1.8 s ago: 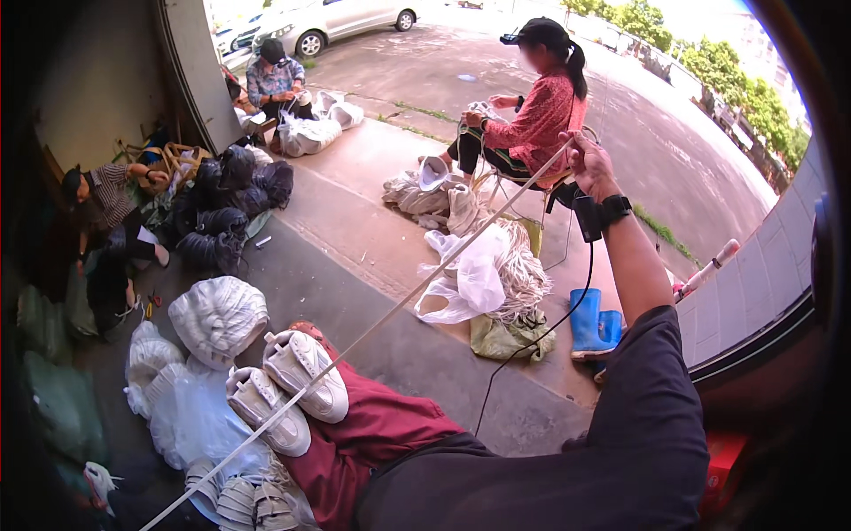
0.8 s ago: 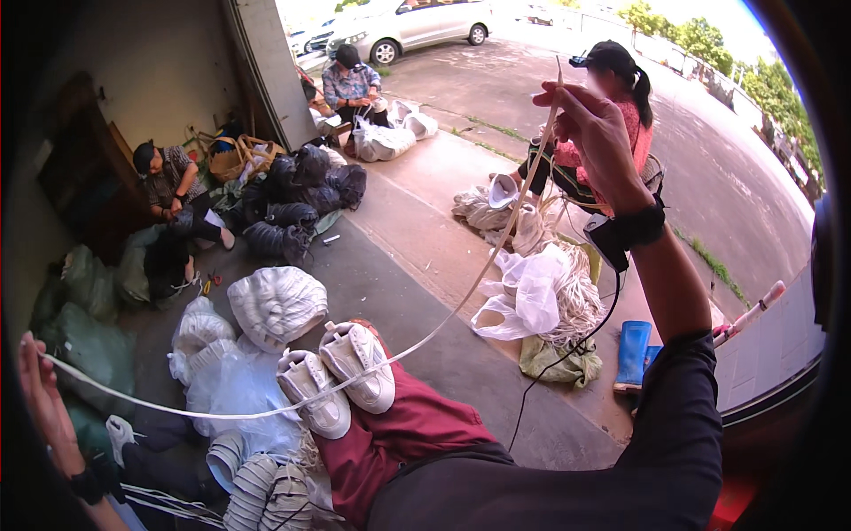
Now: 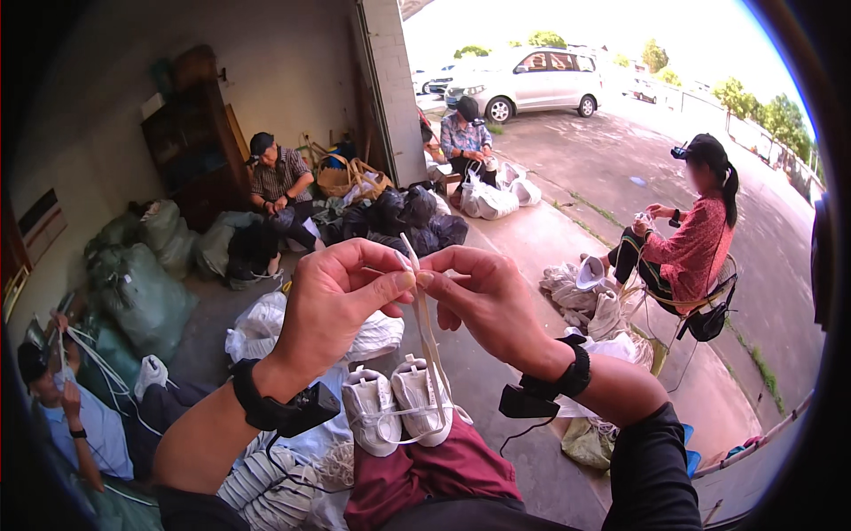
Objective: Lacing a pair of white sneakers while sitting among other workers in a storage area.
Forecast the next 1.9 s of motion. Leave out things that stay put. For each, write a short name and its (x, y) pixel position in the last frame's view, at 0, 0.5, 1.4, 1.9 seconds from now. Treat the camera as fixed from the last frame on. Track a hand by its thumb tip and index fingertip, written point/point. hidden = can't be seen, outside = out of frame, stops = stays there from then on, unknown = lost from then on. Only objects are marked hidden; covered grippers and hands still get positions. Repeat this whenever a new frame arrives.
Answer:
white flat shoelace: (431, 352) (434, 351) (444, 353) (448, 365)
left hand: (410, 273)/(410, 263) (409, 280)/(412, 264) (410, 294)/(416, 286) (407, 295)/(414, 291)
right hand: (424, 274)/(421, 279) (423, 290)/(420, 281) (422, 301)/(424, 294) (420, 306)/(423, 299)

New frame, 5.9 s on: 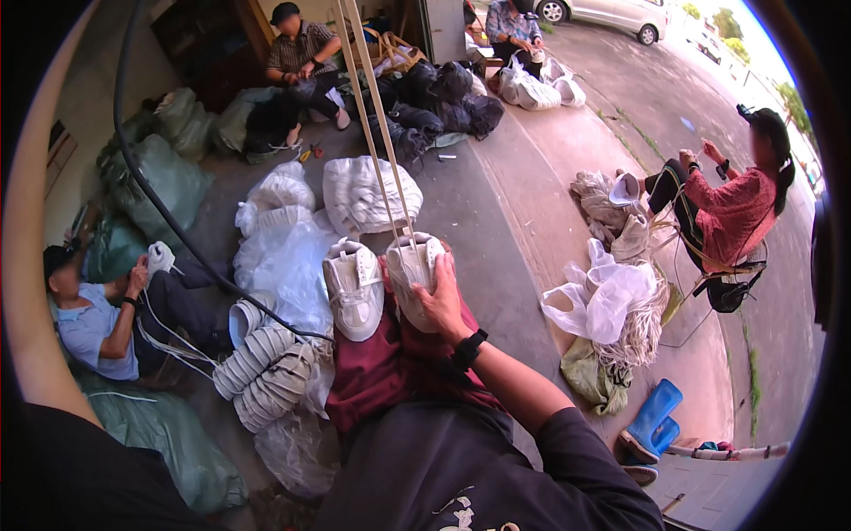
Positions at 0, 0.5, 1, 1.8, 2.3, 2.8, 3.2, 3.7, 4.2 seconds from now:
white sneaker: (416, 279) (416, 271) (420, 282) (427, 304) stops

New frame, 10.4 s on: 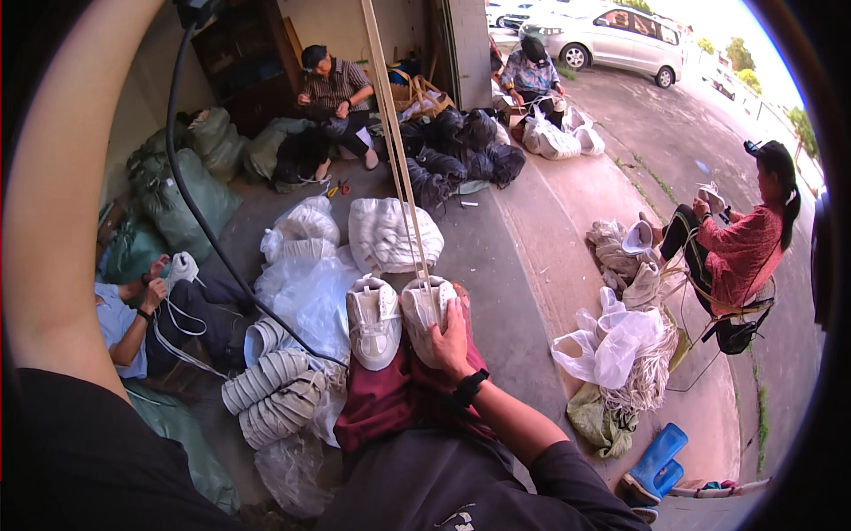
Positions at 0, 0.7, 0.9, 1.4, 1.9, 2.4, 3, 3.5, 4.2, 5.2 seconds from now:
white flat shoelace: hidden (366, 43) (365, 13) (365, 24) (453, 274) (418, 299) (396, 299) (387, 286) (456, 306) (480, 305)
right hand: (435, 322)/(456, 296) (441, 331)/(464, 304) (445, 340)/(466, 308) (442, 345)/(464, 312) (500, 280)/(483, 264) (432, 299)/(429, 294) (576, 222)/(568, 215) (714, 256)/(708, 251) (740, 252)/(734, 244) (711, 239)/(709, 238)

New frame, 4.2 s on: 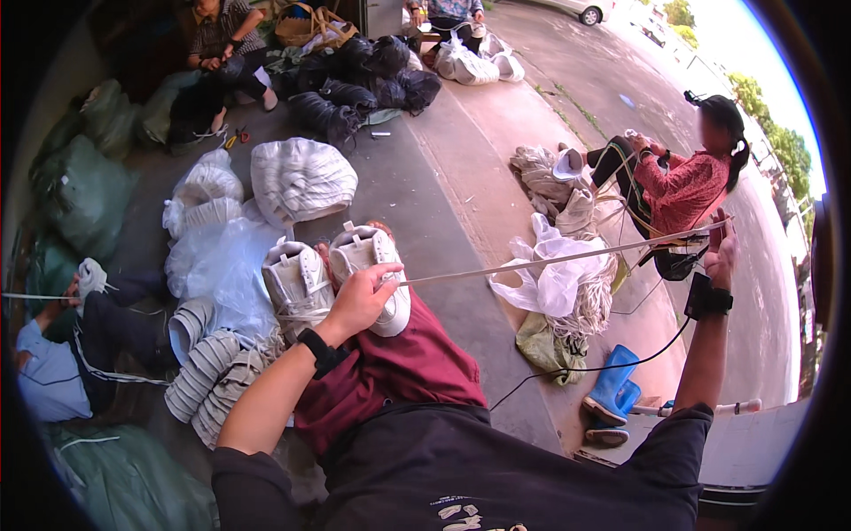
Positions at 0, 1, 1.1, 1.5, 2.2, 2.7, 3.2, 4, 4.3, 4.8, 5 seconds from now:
white flat shoelace: (419, 280) (455, 277) (447, 290) (387, 304) (370, 292) (370, 304) (372, 304) (380, 305) (383, 305) (380, 308) (375, 310)
left hand: (398, 279)/(402, 269) (417, 283)/(413, 290) (420, 295)/(416, 297) (419, 340)/(419, 336) (402, 338)/(403, 333) (359, 255)/(361, 249) (369, 250)/(361, 264) (367, 260)/(368, 266) stops
right hand: (731, 216)/(724, 206) (706, 198)/(702, 196) (686, 192)/(682, 189) (447, 234)/(442, 243) (374, 264)/(385, 268) (373, 265)/(384, 241) (370, 270)/(373, 227) (366, 247)/(375, 215) (374, 255)/(375, 217) (365, 253)/(363, 212) (364, 257)/(361, 214)

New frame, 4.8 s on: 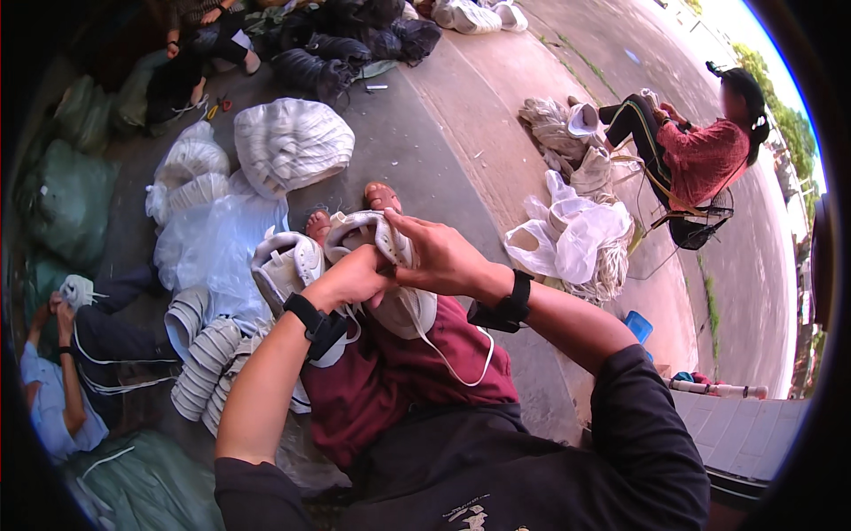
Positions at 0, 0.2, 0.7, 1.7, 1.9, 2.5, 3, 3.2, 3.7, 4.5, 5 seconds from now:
white flat shoelace: (424, 336) (418, 339) (414, 344) (410, 321) (412, 295) (405, 277) (399, 266) (364, 256) (422, 278) (419, 264) (415, 261)
left hand: (402, 280)/(409, 270) (405, 279)/(407, 277) (376, 262)/(377, 257) (376, 275)/(361, 276) (336, 257)/(323, 261) (303, 269)/(294, 250) (347, 236)/(342, 234) (229, 202)/(223, 198) (413, 276)/(408, 269) (420, 257)/(414, 244) (418, 256)/(409, 248)
right hand: (403, 269)/(395, 207) (403, 274)/(393, 211) (400, 284)/(386, 220) (415, 294)/(422, 290) (421, 292)/(428, 286) (436, 286)/(439, 285) (439, 276)/(435, 283) (444, 274)/(440, 280) (433, 307)/(444, 287) (438, 275)/(451, 273) (433, 277)/(448, 256)

